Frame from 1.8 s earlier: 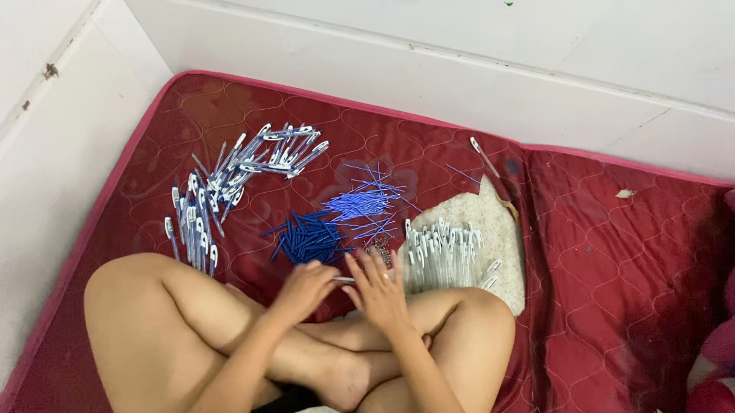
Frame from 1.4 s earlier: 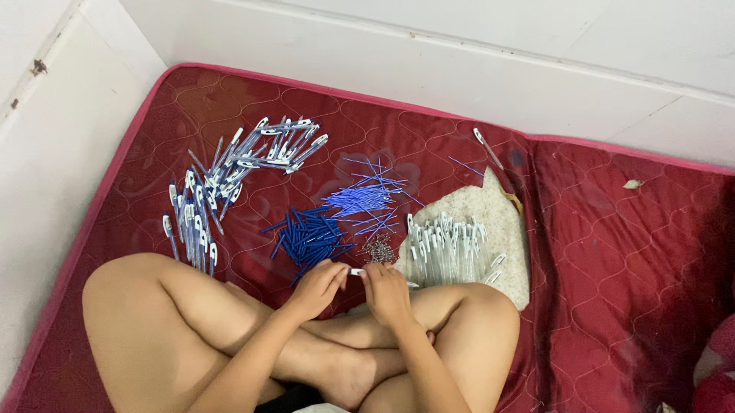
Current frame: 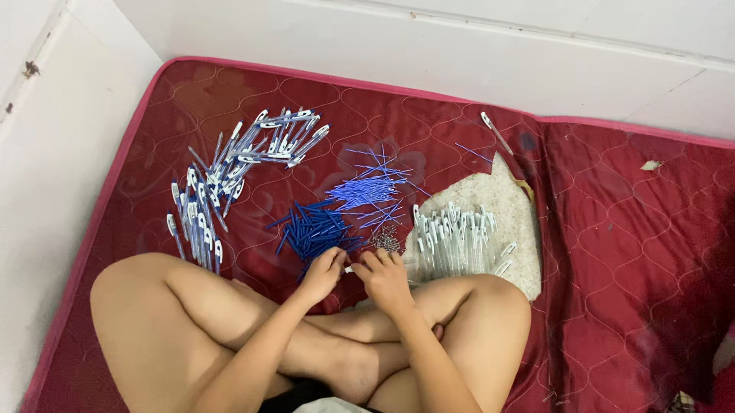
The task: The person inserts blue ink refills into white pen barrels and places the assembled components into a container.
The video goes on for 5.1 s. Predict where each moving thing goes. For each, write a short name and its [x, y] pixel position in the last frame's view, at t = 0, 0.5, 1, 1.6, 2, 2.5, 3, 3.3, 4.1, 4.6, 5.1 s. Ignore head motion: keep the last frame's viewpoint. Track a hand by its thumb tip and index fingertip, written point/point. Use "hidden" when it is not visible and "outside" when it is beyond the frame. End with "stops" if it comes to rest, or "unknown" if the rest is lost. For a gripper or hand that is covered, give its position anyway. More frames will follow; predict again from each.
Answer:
clear pen with white clip: [357, 270] [385, 258] [404, 252] [469, 230] [470, 230] [473, 232] [476, 235] hidden hidden hidden hidden
clear pen with white clip: hidden hidden hidden hidden hidden hidden hidden hidden [365, 257] [366, 258] [377, 245]
left hand: [344, 252]/[349, 260] [323, 240]/[328, 242] [327, 232]/[328, 230] [330, 224]/[326, 232] [264, 219]/[244, 214] [227, 218]/[213, 223] [216, 213]/[210, 218] [216, 230]/[211, 240] [347, 283]/[340, 278] [334, 264]/[335, 279] [325, 256]/[320, 274]
right hand: [357, 265]/[356, 269] [385, 256]/[379, 257] [407, 253]/[403, 251] [459, 233]/[468, 224] [459, 236]/[467, 226] [458, 234]/[471, 226] [462, 234]/[475, 227] [454, 234]/[464, 222] [365, 251]/[357, 252] [365, 253]/[358, 255] [383, 241]/[376, 235]

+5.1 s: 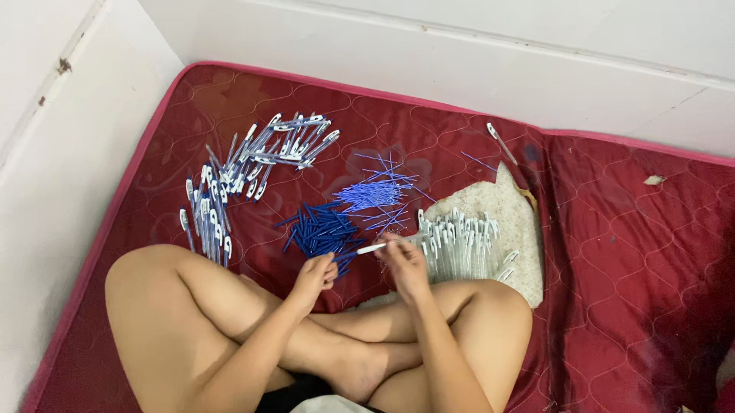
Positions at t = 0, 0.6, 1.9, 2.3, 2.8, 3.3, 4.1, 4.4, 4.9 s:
clear pen with white clip: [386, 244] [424, 238] [497, 231] [518, 235] hidden hidden hidden hidden hidden
clear pen with white clip: hidden hidden hidden hidden hidden [287, 230] [368, 261] [403, 248] [399, 247]
thin blue ink refill: [347, 255] [387, 244] hidden hidden hidden hidden hidden hidden hidden
left hand: [334, 253]/[329, 270] [337, 254]/[317, 255] [394, 192]/[376, 176] [260, 219]/[246, 211] [239, 227]/[216, 224] [296, 229]/[288, 229] [347, 247]/[349, 266] [318, 238]/[321, 246] [383, 244]/[381, 225]
right hand: [392, 241]/[385, 235] [434, 231]/[434, 219] [492, 234]/[495, 221] [500, 236]/[510, 245] [479, 239]/[490, 250] [434, 245]/[435, 235] [374, 268]/[371, 261] [410, 253]/[408, 250] [405, 254]/[404, 248]

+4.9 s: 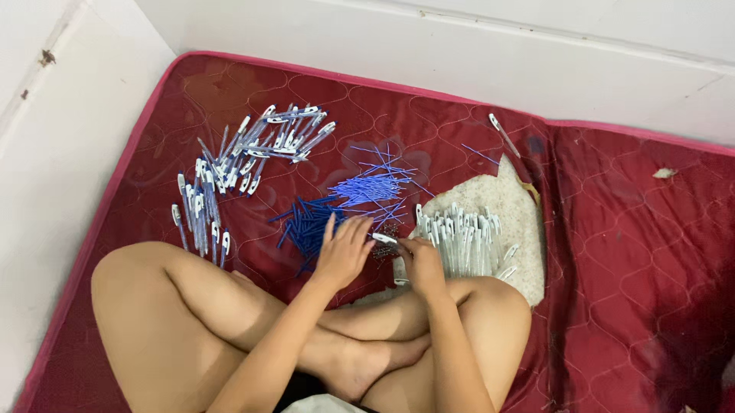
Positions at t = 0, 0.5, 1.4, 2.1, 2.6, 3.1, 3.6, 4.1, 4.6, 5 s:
clear pen with white clip: [392, 242] [401, 244] [476, 237] [477, 241] hidden hidden hidden hidden hidden hidden
clear pen with white clip: hidden hidden hidden hidden [333, 244] [355, 268] [352, 267] [393, 251] [402, 244] [399, 239]
clear pen with white clip: hidden hidden hidden hidden [331, 248] [340, 302] stops
left hand: [374, 240]/[372, 220] [366, 232]/[343, 227] [245, 198]/[220, 185] [242, 180]/[229, 180] [310, 259]/[310, 257] [339, 280]/[331, 275] [343, 260]/[335, 269] [315, 238]/[313, 254] stops
right hand: [398, 249]/[396, 243] [413, 248]/[410, 248] [468, 239]/[478, 236] [472, 237]/[481, 230] [355, 255]/[355, 231] [356, 273]/[357, 265] [355, 270]/[356, 269] [390, 255]/[392, 248] [409, 249]/[405, 245] [391, 241]/[392, 247]

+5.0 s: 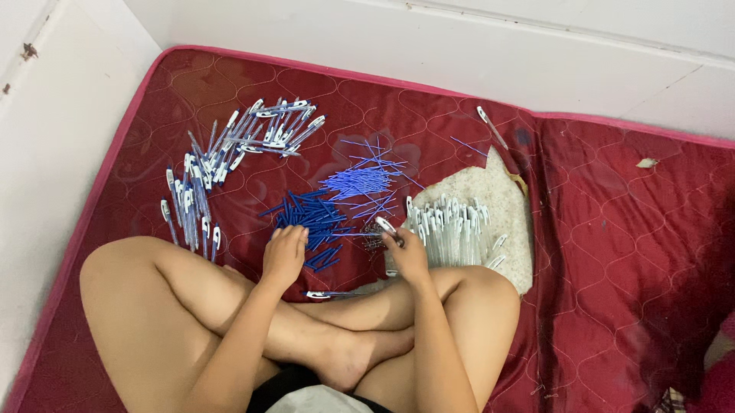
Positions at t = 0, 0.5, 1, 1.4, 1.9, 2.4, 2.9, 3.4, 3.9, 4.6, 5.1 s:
clear pen with white clip: [392, 232] [397, 228] [399, 226] [429, 224] [467, 226] hidden hidden hidden hidden hidden hidden
clear pen with white clip: [334, 295] [334, 295] [334, 295] [334, 295] [335, 292] [344, 258] [346, 248] [388, 234] [374, 231] [380, 228] [385, 225]
thin blue ink refill: hidden hidden hidden hidden hidden hidden hidden [328, 231] [345, 241] [347, 240] [341, 217]
left hand: [307, 231]/[304, 245] [307, 229]/[293, 220] [333, 210]/[336, 209] [333, 191]/[327, 170] [316, 288]/[319, 276] [330, 257]/[330, 257] [316, 245]/[321, 250] [290, 231]/[297, 241] [326, 245]/[328, 253] [316, 254]/[334, 242] [310, 231]/[326, 220]
right hand: [384, 234]/[385, 240] [389, 230]/[390, 237] [390, 229]/[393, 240] [421, 225]/[426, 218] [450, 235]/[469, 224] [347, 258]/[348, 258] [343, 252]/[342, 245] [387, 241]/[388, 233] [365, 237]/[368, 242] [371, 228]/[374, 230] [376, 227]/[376, 223]

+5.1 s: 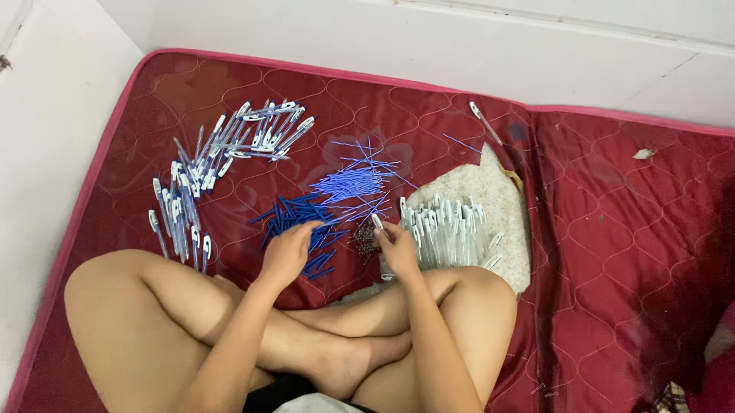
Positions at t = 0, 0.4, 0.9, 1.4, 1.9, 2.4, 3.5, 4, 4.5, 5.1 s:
clear pen with white clip: [381, 227] [414, 221] [466, 223] [464, 224] hidden hidden hidden hidden hidden hidden
clear pen with white clip: [206, 254] [206, 254] [206, 254] [220, 244] [237, 234] [331, 272] [339, 261] [344, 274] [343, 276] [396, 244]
left hand: [305, 236]/[321, 223] [340, 184]/[336, 170] [321, 221]/[312, 206] [228, 238]/[197, 238] [247, 221]/[235, 223] [314, 257]/[320, 254] [322, 260]/[316, 278] [325, 265]/[311, 285] [326, 266]/[318, 283] [283, 244]/[287, 259]
right hand: [373, 229]/[373, 224] [410, 226]/[413, 216] [455, 230]/[463, 218] [441, 238]/[461, 220] [417, 231]/[423, 219] [330, 272]/[328, 266] [342, 263]/[339, 258] [336, 276]/[333, 273] [338, 277]/[336, 273] [393, 248]/[394, 241]

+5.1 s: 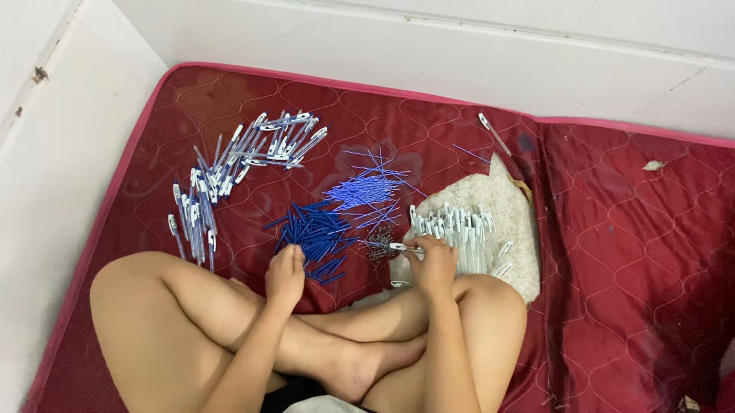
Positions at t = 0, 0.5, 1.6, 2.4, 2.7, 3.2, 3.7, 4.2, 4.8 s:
clear pen with white clip: [408, 249] [401, 249] [509, 237] hidden hidden hidden hidden hidden hidden
clear pen with white clip: hidden hidden hidden [277, 254] [342, 269] [344, 272] [373, 255] [350, 266] [403, 245]
left hand: [298, 247]/[301, 262] [380, 243]/[373, 241] [239, 222]/[210, 214] [256, 226]/[255, 231] [329, 258]/[331, 250] [328, 260]/[318, 274] [308, 241]/[311, 261] [331, 256]/[335, 261] [336, 248]/[337, 245]
right hand: [405, 254]/[405, 246] [397, 253]/[398, 246] [502, 239]/[510, 238] [414, 242]/[414, 232] [347, 271]/[347, 285] [354, 276]/[348, 277] [379, 260]/[376, 254] [361, 264]/[354, 266] [413, 251]/[411, 248]

